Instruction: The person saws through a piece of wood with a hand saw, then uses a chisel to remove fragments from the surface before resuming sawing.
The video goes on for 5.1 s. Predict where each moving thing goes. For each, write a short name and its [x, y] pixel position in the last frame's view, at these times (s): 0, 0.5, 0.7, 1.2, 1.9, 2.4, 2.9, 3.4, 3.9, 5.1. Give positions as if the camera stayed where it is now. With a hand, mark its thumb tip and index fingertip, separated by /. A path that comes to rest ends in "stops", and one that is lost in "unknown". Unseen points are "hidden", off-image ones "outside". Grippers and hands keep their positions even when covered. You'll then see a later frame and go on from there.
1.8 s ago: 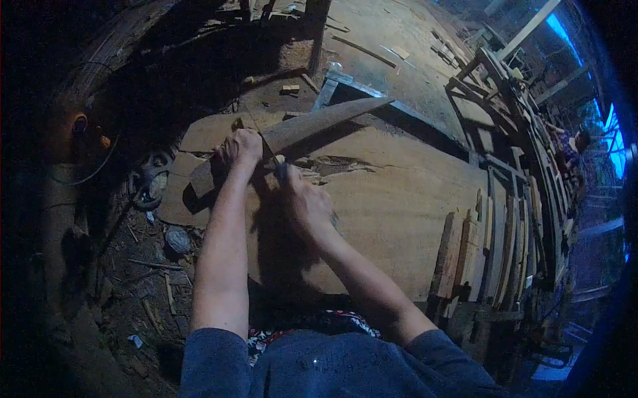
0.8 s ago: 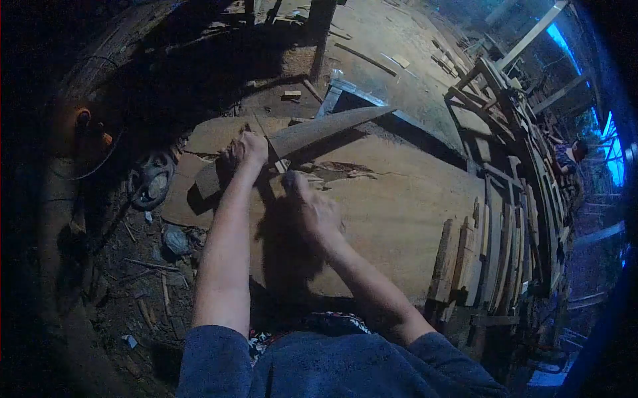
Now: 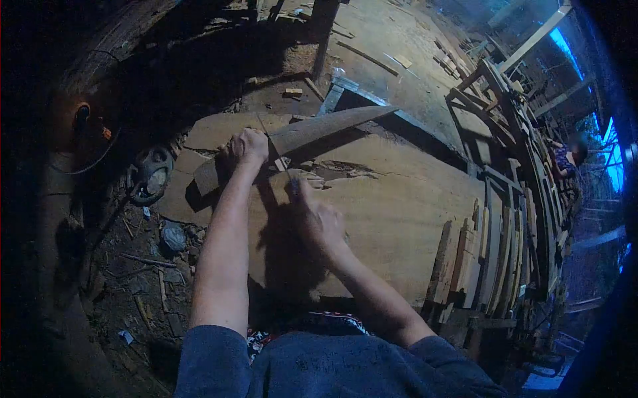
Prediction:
hand saw with dark handle: [286, 169] [290, 175] [276, 153] [286, 170] [277, 152] [286, 168] [291, 179] [284, 167] [279, 153] [278, 154]
right hand: [296, 200]/[301, 188] [303, 208]/[306, 187] [290, 190]/[298, 173] [299, 200]/[304, 187] [293, 183]/[296, 169] [298, 198]/[301, 185] [300, 207]/[307, 195] [295, 199]/[301, 188] [292, 187]/[298, 175] [294, 188]/[299, 177]

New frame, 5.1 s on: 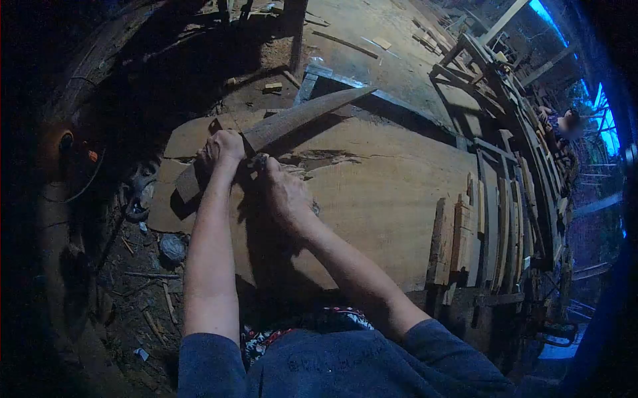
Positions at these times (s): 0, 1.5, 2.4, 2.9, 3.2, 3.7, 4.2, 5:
hand saw with dark handle: [253, 151] [264, 173] [272, 176] [273, 176] [273, 175] [275, 175] [273, 175] [264, 171]
right hand: [273, 183]/[277, 171] [287, 207]/[290, 189] [276, 224]/[292, 205] [276, 231]/[294, 205] [276, 230]/[293, 204] [277, 229]/[295, 204] [277, 227]/[289, 200] [277, 220]/[289, 195]

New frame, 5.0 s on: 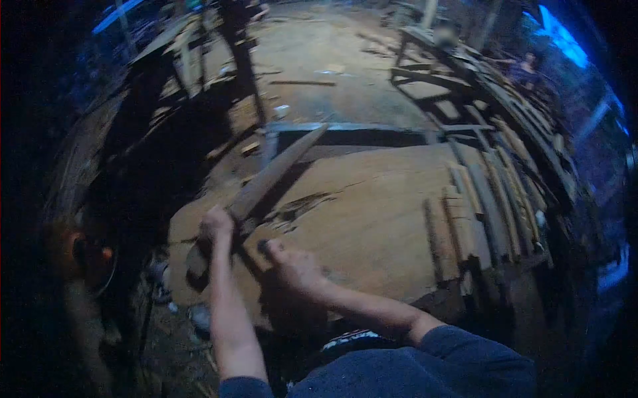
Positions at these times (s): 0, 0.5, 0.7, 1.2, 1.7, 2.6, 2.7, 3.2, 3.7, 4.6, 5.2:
hand saw with dark handle: [251, 236] [255, 240] [239, 219] [231, 213] [230, 214] [245, 227] [231, 218] [240, 223] [235, 224] [242, 232] [227, 219]
right hand: [274, 272]/[277, 249] [281, 265]/[281, 254] [260, 246]/[258, 232] [254, 234]/[254, 227] [255, 234]/[254, 228] [267, 248]/[271, 245] [251, 234]/[252, 230] [259, 237]/[263, 231] [257, 239]/[254, 230] [259, 245]/[262, 238] [246, 232]/[250, 226]

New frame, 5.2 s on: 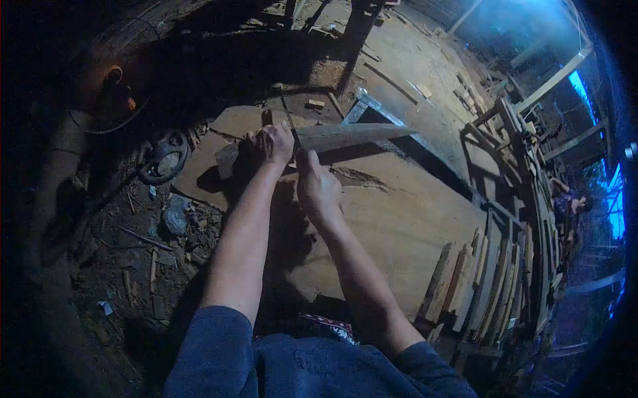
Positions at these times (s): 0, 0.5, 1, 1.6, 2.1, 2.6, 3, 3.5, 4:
hand saw with dark handle: [298, 142] [301, 147] [301, 148] [303, 157] [300, 149] [296, 142] [300, 154] [303, 159] [315, 184]
right hand: [308, 165]/[312, 163] [309, 169]/[312, 165] [313, 176]/[316, 172] [311, 184]/[316, 181] [306, 169]/[312, 166] [307, 176]/[313, 164] [309, 179]/[313, 172] [310, 185]/[316, 178] [327, 214]/[332, 208]

